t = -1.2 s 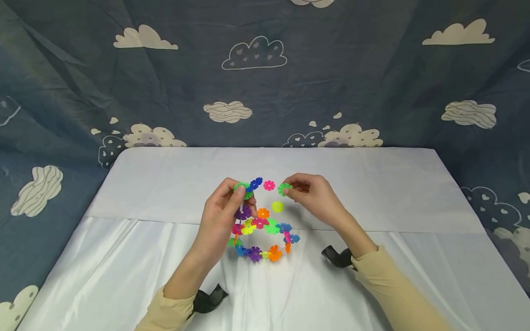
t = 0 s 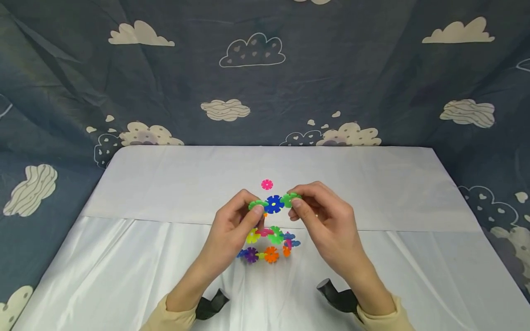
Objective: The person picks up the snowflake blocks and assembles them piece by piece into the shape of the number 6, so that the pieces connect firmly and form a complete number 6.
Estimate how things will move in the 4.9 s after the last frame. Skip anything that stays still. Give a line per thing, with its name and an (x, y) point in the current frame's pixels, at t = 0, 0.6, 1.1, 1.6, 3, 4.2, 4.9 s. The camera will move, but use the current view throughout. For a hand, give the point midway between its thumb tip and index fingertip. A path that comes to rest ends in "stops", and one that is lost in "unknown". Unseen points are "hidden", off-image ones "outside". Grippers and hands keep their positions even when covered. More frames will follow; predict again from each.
multicolored snowflake block assembly: (265, 237) (267, 237) (259, 231) (252, 227) (252, 230) (261, 235) (265, 244)
green snowflake block: (290, 200) (284, 203) (280, 196) (259, 190) (244, 178) (254, 187) (260, 197)
yellow snowflake block: (275, 208) (275, 208) (275, 208) hidden (280, 206) (278, 187) (273, 197)
left hand: (270, 211) (269, 212) (265, 197) (260, 191) (247, 184) (257, 192) (264, 203)
right hand: (297, 202) (290, 207) (286, 198) (268, 189) (284, 208) (289, 190) (282, 198)

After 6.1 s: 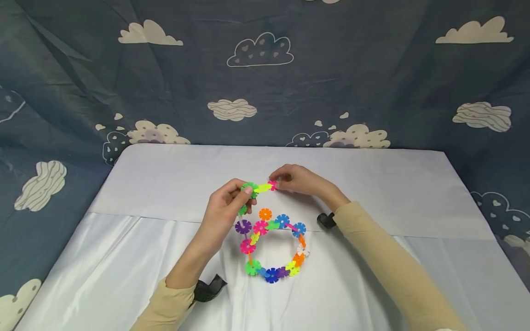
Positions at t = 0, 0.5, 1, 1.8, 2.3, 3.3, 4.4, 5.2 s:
multicolored snowflake block assembly: (260, 230) (260, 229) (261, 229) (263, 230) (262, 226) (262, 210) (259, 222) (259, 207)
green snowflake block: (249, 190) (247, 188) (249, 189) (253, 197) (251, 199) (245, 195) (232, 196) (226, 197)
yellow snowflake block: (263, 188) (261, 185) (263, 187) (271, 195) (268, 200) (262, 193) (251, 195) (245, 189)
pink snowflake block: (272, 186) (277, 184) (287, 175) (287, 191) (282, 197) (279, 193) (264, 196) (259, 190)
orange snowflake block: (265, 214) (265, 214) (265, 214) (265, 214) (265, 214) (265, 214) (269, 211) (296, 185)
left hand: (260, 192) (258, 191) (261, 194) (266, 202) (264, 206) (260, 198) (254, 195) (249, 195)
right hand: (281, 182) (284, 185) (292, 177) (296, 191) (292, 199) (288, 197) (277, 211) (305, 183)

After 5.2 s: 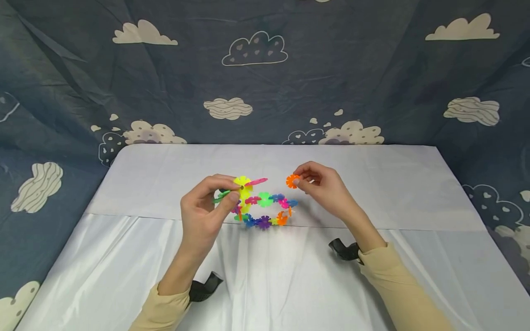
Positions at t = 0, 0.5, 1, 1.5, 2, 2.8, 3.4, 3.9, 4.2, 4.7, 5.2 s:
multicolored snowflake block assembly: (257, 202) (254, 182) (252, 191) (257, 195) (259, 196) (261, 198) (261, 199) (259, 198) (259, 197) (255, 208) (251, 210)
green snowflake block: (224, 194) (222, 192) (239, 197) (243, 200) (246, 202) (249, 204) (247, 206) (248, 203) (245, 199) (219, 198) (209, 180)
yellow snowflake block: (243, 186) (237, 180) (252, 194) hidden hidden hidden hidden hidden hidden (229, 192) (217, 171)
pink snowflake block: (257, 182) (248, 173) (264, 183) (261, 196) (265, 199) (268, 202) (267, 205) (265, 202) (264, 198) (243, 188) (224, 159)
orange snowflake block: (293, 181) (301, 180) (290, 190) (284, 195) (284, 197) (282, 200) (279, 204) (278, 201) (277, 196) (258, 183) (233, 148)
left hand: (246, 191) (244, 186) (261, 192) (271, 199) (273, 204) (273, 209) (271, 212) (272, 206) (268, 203) (246, 188) (222, 175)
right hand: (302, 180) (312, 178) (301, 191) (293, 194) (291, 194) (290, 196) (286, 199) (285, 196) (294, 189) (285, 207) (288, 202)

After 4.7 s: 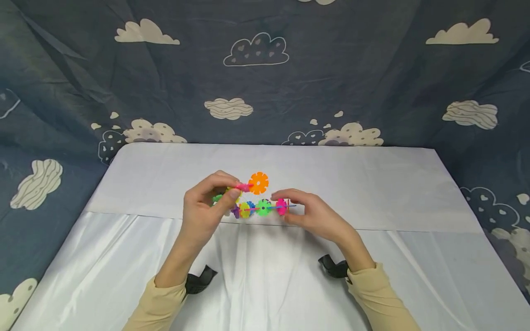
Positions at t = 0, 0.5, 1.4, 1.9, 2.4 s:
multicolored snowflake block assembly: (255, 208) (250, 210) (263, 211) (267, 211) (268, 215)
green snowflake block: (219, 198) (210, 180) (242, 169) (260, 169) (267, 176)
yellow snowflake block: (229, 191) (217, 170) (252, 163) (268, 167) (275, 176)
pink snowflake block: (243, 188) (225, 159) (263, 159) (277, 167) (282, 176)
orange snowflake block: (258, 183) (234, 148) (275, 154) (288, 166) (291, 176)
left hand: (247, 188) (222, 175) (248, 172) (265, 171) (270, 177)
right hand: (284, 208) (288, 202) (302, 205) (305, 218) (305, 225)

